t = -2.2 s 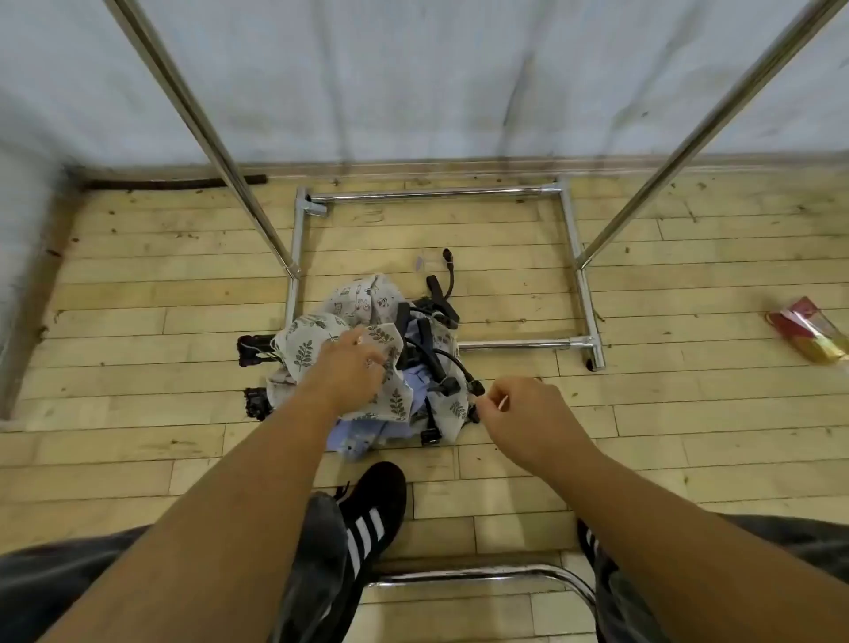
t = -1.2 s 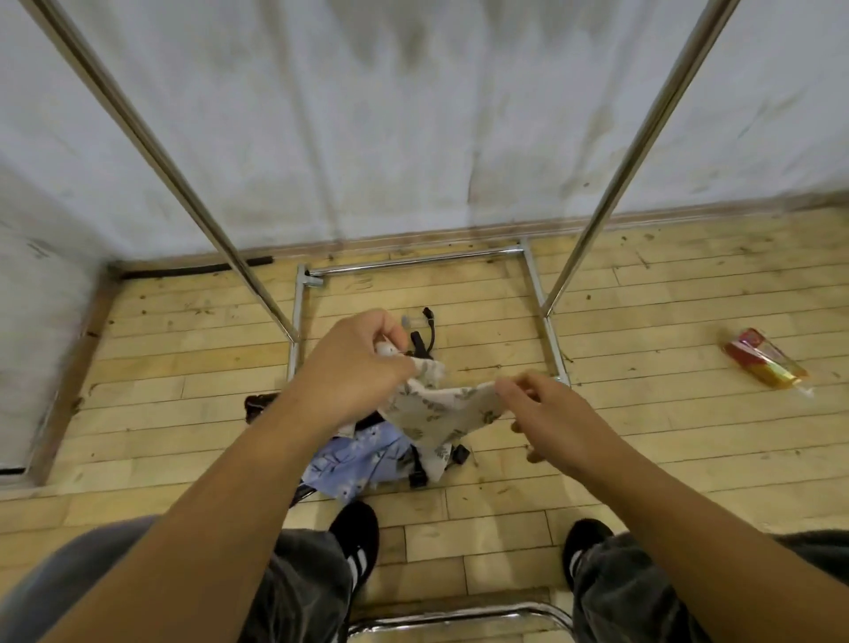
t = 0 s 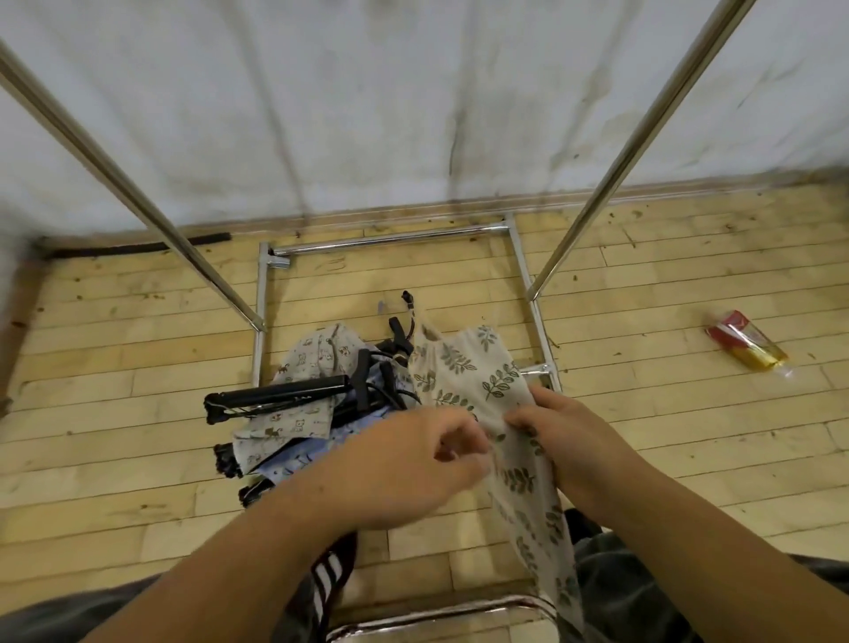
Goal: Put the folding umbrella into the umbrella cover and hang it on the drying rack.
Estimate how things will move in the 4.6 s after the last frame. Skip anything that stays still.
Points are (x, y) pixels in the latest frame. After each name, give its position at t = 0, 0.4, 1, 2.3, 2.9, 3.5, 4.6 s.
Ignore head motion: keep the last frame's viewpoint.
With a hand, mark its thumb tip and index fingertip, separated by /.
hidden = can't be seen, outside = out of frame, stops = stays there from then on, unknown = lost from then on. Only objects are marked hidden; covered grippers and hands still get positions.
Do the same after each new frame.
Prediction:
beige leaf-print drawstring cover: (501, 424) (471, 406) (439, 423) (460, 425) (463, 405) (453, 402) (438, 398)
left hand: (502, 461)/(504, 455) (428, 383)/(415, 322) (430, 391)/(434, 383) (418, 398)/(443, 366) (431, 414)/(460, 343) (419, 442)/(422, 330) (400, 420)/(395, 321)
right hand: (509, 419)/(484, 397) (492, 397)/(469, 391) (475, 427)/(444, 436) (498, 401)/(490, 391) (492, 386)/(488, 396) (505, 385)/(504, 390) (529, 390)/(518, 405)

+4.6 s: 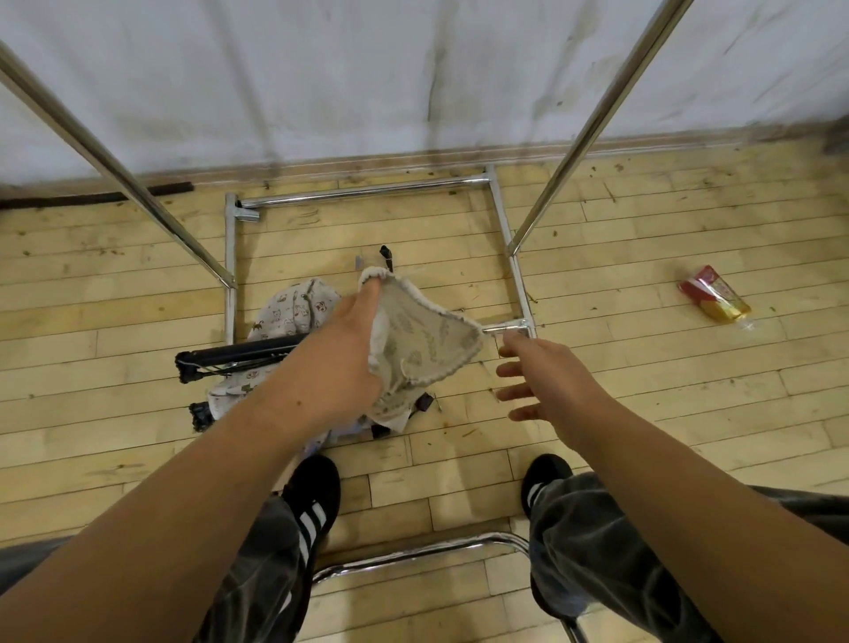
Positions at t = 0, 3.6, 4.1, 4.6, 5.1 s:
beige leaf-print drawstring cover: (417, 345) hidden (415, 323) (409, 329) (412, 330)
small metal needle: hidden hidden hidden (460, 312) (432, 329)
right hand: (507, 337)/(497, 353) (453, 392)/(456, 396) (498, 351)/(505, 355) (476, 326)/(475, 323) (443, 326)/(428, 309)

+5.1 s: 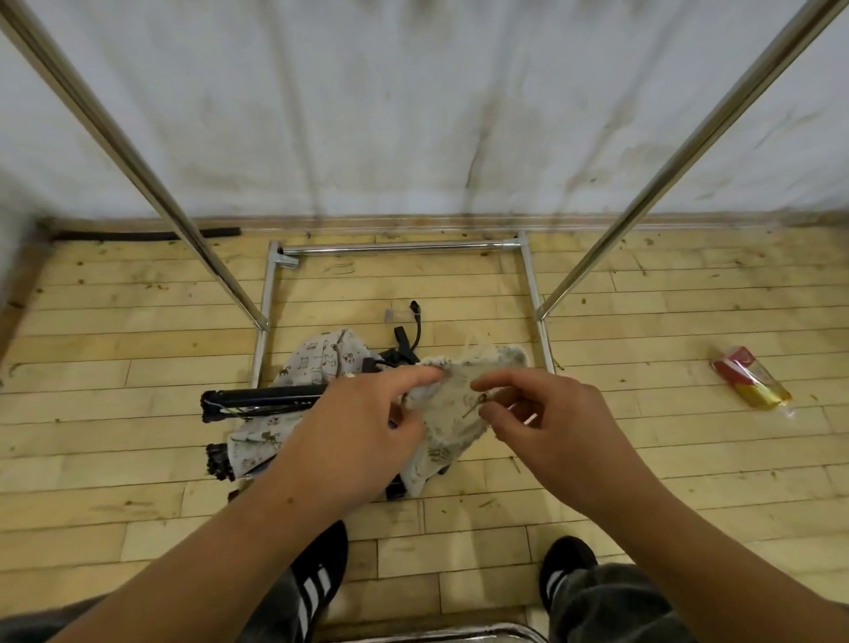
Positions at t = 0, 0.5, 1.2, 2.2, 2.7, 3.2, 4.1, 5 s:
beige leaf-print drawstring cover: (451, 408) (461, 422) (480, 448) (462, 424) (462, 424) (474, 420) (529, 419) (520, 401)
black umbrella-sized hand pump with hose: (281, 399) (281, 399) (281, 399) (281, 399) (292, 394) (297, 406) (340, 333) (288, 349)
left hand: (417, 404)/(451, 363) (404, 408)/(450, 371) (425, 431)/(433, 390) (308, 423)/(311, 382) (310, 413)/(314, 374) (312, 411)/(318, 398) (363, 352)/(353, 314) (337, 367)/(363, 324)
right hand: (481, 407)/(469, 389) (493, 415)/(500, 358) (505, 382)/(498, 412) (499, 382)/(476, 390) (496, 391)/(477, 400) (509, 389)/(490, 406) (575, 360)/(550, 382) (569, 322)/(533, 334)

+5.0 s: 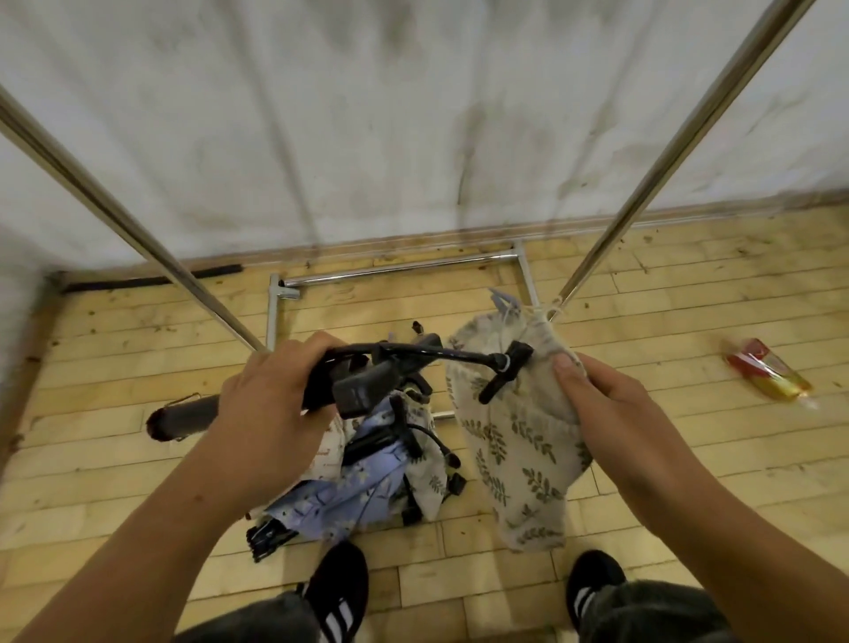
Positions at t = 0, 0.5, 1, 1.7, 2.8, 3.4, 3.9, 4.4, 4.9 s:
beige leaf-print drawstring cover: (517, 431) (522, 439) (522, 429) (502, 439) (504, 419) (481, 433) (484, 447) (465, 459) (470, 453)
black umbrella-sized hand pump with hose: (285, 395) (291, 397) (210, 379) (278, 394) (332, 460) (362, 433) (381, 439) (347, 518) (335, 557)
left hand: (335, 408)/(356, 364) (330, 404)/(370, 370) (275, 367)/(282, 312) (334, 387)/(359, 342) (434, 444)/(435, 377) (430, 437)/(429, 380) (431, 430)/(419, 404) (407, 490)/(407, 455) (423, 455)/(418, 437)
right hand: (559, 348)/(524, 362) (542, 356)/(508, 368) (554, 356)/(519, 359) (519, 380)/(481, 355) (542, 343)/(498, 362) (518, 365)/(461, 367) (521, 364)/(464, 362) (493, 392)/(451, 360) (487, 406)/(446, 372)

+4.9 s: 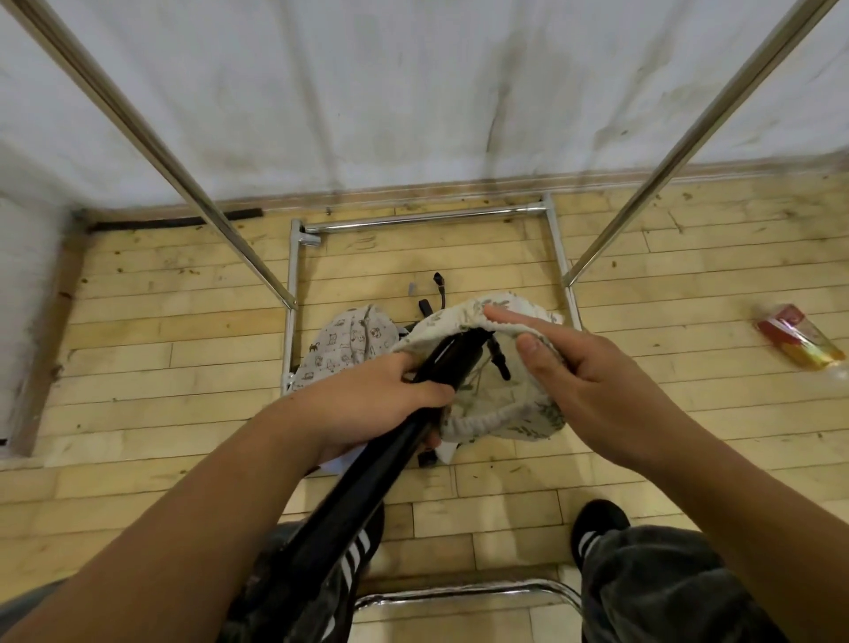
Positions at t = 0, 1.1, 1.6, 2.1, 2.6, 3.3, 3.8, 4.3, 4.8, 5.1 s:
beige leaf-print drawstring cover: (504, 384) (483, 391) (498, 395) (508, 376) (479, 393) (463, 413) (461, 409) (463, 400) (468, 383) (469, 379)
black umbrella-sized hand pump with hose: (371, 471) (418, 442) (442, 426) (459, 378) (495, 345) (483, 353) (458, 351) (473, 333) (488, 321) (494, 319)
left hand: (453, 390)/(446, 374) (442, 400)/(443, 413) (446, 350)/(447, 401) (478, 418)/(470, 410) (451, 349)/(482, 329) (453, 351)/(402, 410) (440, 364)/(396, 402) (421, 368)/(379, 400) (419, 343)/(413, 321) (419, 328)/(415, 329)
right hand: (526, 338)/(483, 306) (518, 345)/(479, 311) (528, 333)/(494, 308) (553, 311)/(517, 299) (545, 318)/(500, 304) (539, 325)/(496, 337) (546, 338)/(518, 313) (546, 338)/(519, 333) (550, 337)/(544, 344) (546, 341)/(561, 352)

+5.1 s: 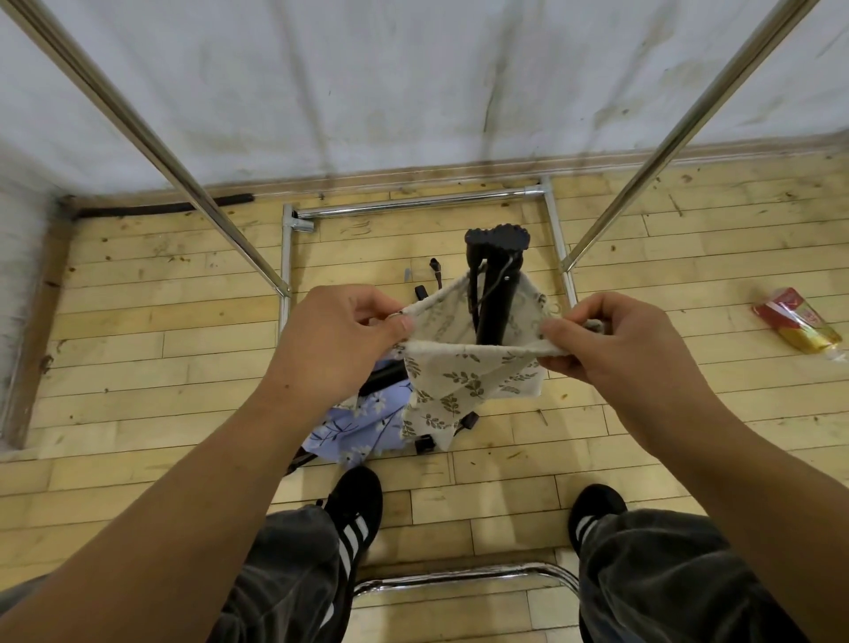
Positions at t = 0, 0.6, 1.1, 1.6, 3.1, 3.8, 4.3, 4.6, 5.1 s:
beige leaf-print drawstring cover: (467, 365) (457, 370) (453, 381) (465, 422) (430, 399) (453, 418) (457, 389) (493, 379) (506, 416)
black umbrella-sized hand pump with hose: (492, 302) (483, 294) (458, 304) (458, 390) (451, 312) (484, 363) (477, 379) (475, 405) (483, 403)
left hand: (415, 312)/(411, 314) (408, 271)/(407, 302) (423, 298)/(418, 292) (467, 341)/(463, 343) (451, 347)/(436, 364) (470, 374)/(462, 381) (530, 412)/(522, 413) (559, 434)/(552, 439) (520, 374)/(517, 384)
right hand: (546, 324)/(561, 335) (554, 324)/(534, 327) (511, 344)/(486, 314) (495, 371)/(455, 347) (495, 399)/(477, 401) (492, 363)/(489, 317) (478, 380)/(503, 361) (484, 390)/(505, 380) (503, 351)/(486, 333)

